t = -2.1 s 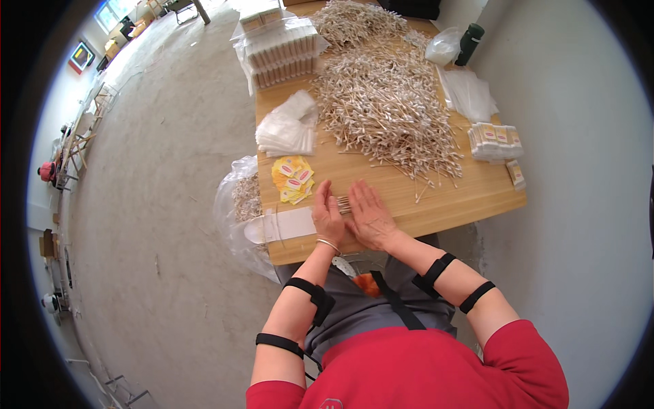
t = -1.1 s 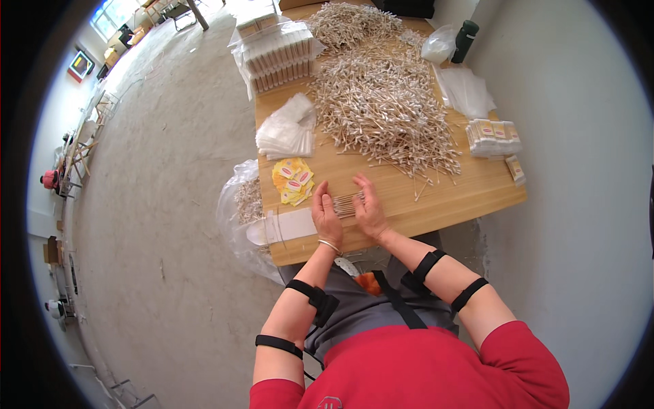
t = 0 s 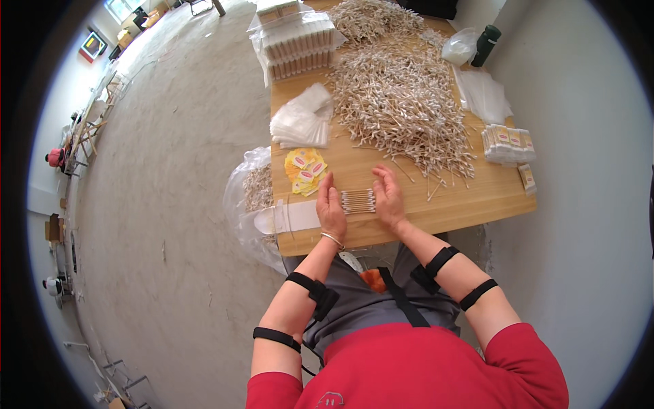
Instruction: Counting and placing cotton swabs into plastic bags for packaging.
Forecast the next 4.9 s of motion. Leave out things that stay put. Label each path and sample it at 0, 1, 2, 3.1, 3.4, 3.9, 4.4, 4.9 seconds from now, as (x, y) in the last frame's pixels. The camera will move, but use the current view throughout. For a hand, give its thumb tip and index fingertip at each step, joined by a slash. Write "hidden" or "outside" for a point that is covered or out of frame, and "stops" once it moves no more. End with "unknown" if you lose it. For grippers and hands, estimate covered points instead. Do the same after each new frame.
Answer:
left hand: (338, 189)/(331, 174) (323, 187)/(326, 174) (323, 188)/(329, 176) (323, 189)/(329, 177) (322, 189)/(329, 178) (321, 189)/(328, 178) (358, 237)/(350, 214) (363, 237)/(349, 210)
right hand: (374, 183)/(371, 172) (360, 187)/(356, 183) (357, 191)/(365, 167) (347, 224)/(360, 186) stops

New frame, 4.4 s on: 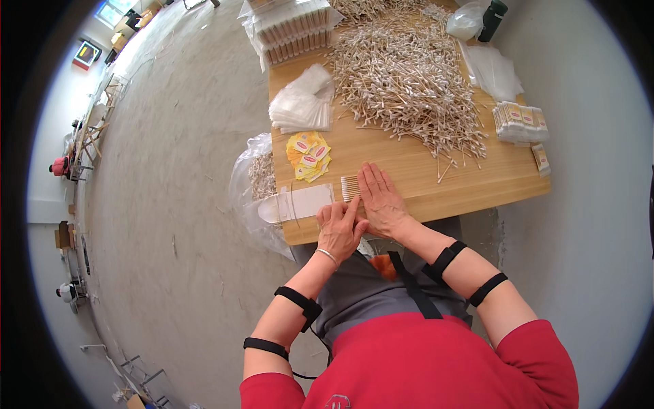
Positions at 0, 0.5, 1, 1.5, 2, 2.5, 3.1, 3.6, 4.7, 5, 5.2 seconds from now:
bunch of cotton swabs: (352, 187) (352, 187) (353, 186) (352, 186) (355, 187) (357, 188) (351, 194) (320, 201) (296, 205) (289, 206) (281, 210)
left hand: (366, 222)/(358, 198) (371, 221)/(356, 194) (373, 218)/(355, 190) (372, 212)/(354, 186) (364, 206)/(352, 181) (357, 202)/(350, 176) (342, 191)/(334, 172) (297, 190)/(301, 176) (286, 221)/(282, 193) (285, 224)/(280, 194) (277, 221)/(264, 194)

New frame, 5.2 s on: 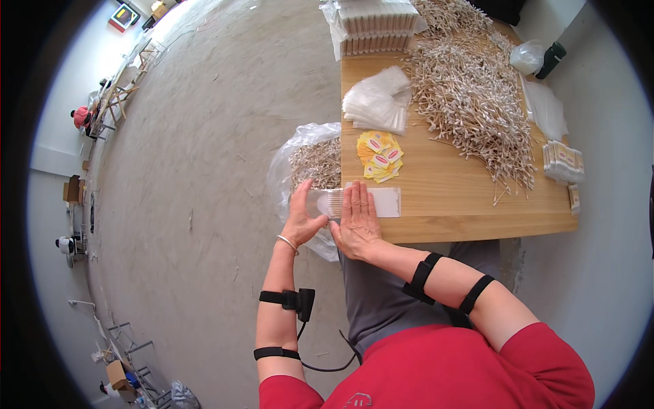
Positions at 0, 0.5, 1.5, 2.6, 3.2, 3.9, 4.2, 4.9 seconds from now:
small clear plastic bag: (325, 203) (328, 203) (336, 202) stops
yellow paper label: hidden hidden (383, 145) (401, 138) (358, 189) (355, 200) (342, 202) (341, 200)
left hand: (328, 215)/(319, 184) (326, 188)/(330, 193) (324, 190)/(330, 195) (327, 189)/(331, 197) stops
right hand: (332, 224)/(351, 186) (328, 222)/(342, 185) (378, 148)/(386, 137) (399, 141)/(404, 144) (362, 186)/(365, 187) (357, 190)/(357, 181) (348, 192)/(344, 181) (355, 202)/(357, 197)

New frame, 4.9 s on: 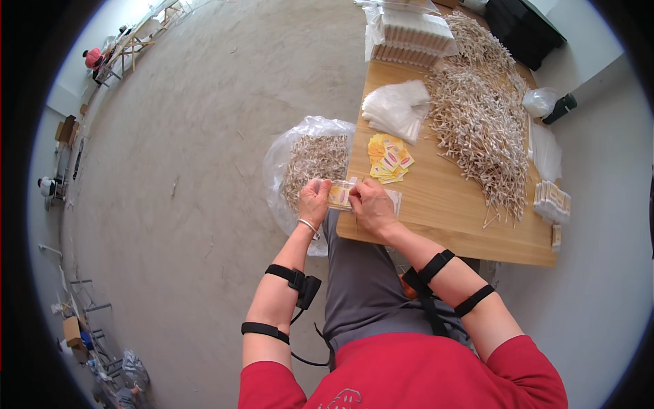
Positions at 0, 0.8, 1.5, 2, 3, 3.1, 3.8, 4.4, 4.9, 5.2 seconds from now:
bunch of cotton swabs: hidden hidden (463, 195) (436, 185) (427, 179) (425, 180) (429, 207) (436, 204) stops
left hand: (328, 179)/(328, 189) (323, 178)/(324, 187) (415, 222)/(424, 196) (423, 211)/(426, 200) (420, 182)/(425, 167) (421, 185)/(426, 171) (428, 215)/(432, 204) (428, 210)/(433, 194) (428, 206)/(431, 199) (427, 206)/(430, 199)
right hand: (351, 199)/(354, 194) (331, 235)/(352, 197) (457, 209)/(467, 196) (468, 190)/(471, 174) (451, 201)/(461, 186) (451, 201)/(460, 187) (445, 192)/(445, 190) (456, 231)/(463, 222) (473, 213)/(476, 210) (449, 214)/(451, 211)

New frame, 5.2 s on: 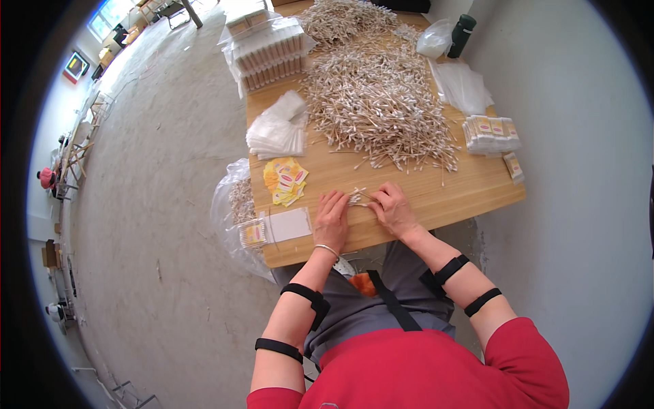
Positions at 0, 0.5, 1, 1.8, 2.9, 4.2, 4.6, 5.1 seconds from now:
bunch of cotton swabs: (358, 198) (356, 202) (338, 203) (340, 214) (337, 209) stops
left hand: (346, 204)/(347, 196) (348, 209)/(346, 193) (330, 208)/(328, 185) (320, 200)/(318, 185) (312, 194)/(311, 180) (312, 198)/(317, 185) (318, 200)/(321, 187) (322, 215)/(320, 195)
right hand: (374, 201)/(375, 197) (387, 187)/(386, 185) (344, 223)/(347, 189) (342, 240)/(344, 201) (343, 193)/(339, 178) (339, 229)/(344, 192) (338, 231)/(344, 194) (335, 238)/(342, 196)

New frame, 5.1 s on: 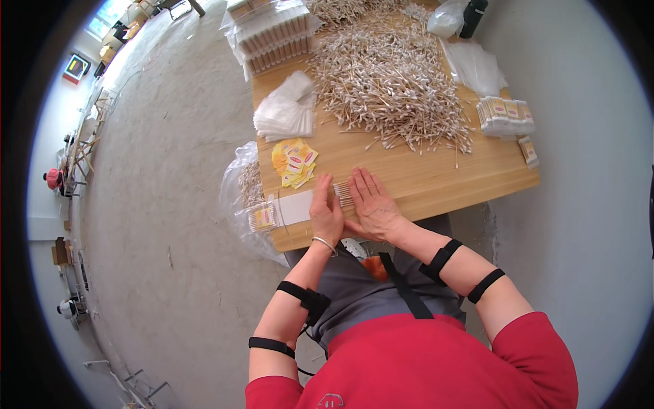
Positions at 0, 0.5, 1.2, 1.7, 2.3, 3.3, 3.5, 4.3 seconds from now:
left hand: (332, 197)/(330, 176) (330, 187)/(329, 170) (318, 185)/(324, 172) (350, 225)/(343, 203) (352, 223)/(342, 199) (356, 216)/(339, 191) (353, 211)/(338, 188) (342, 206)/(334, 182)

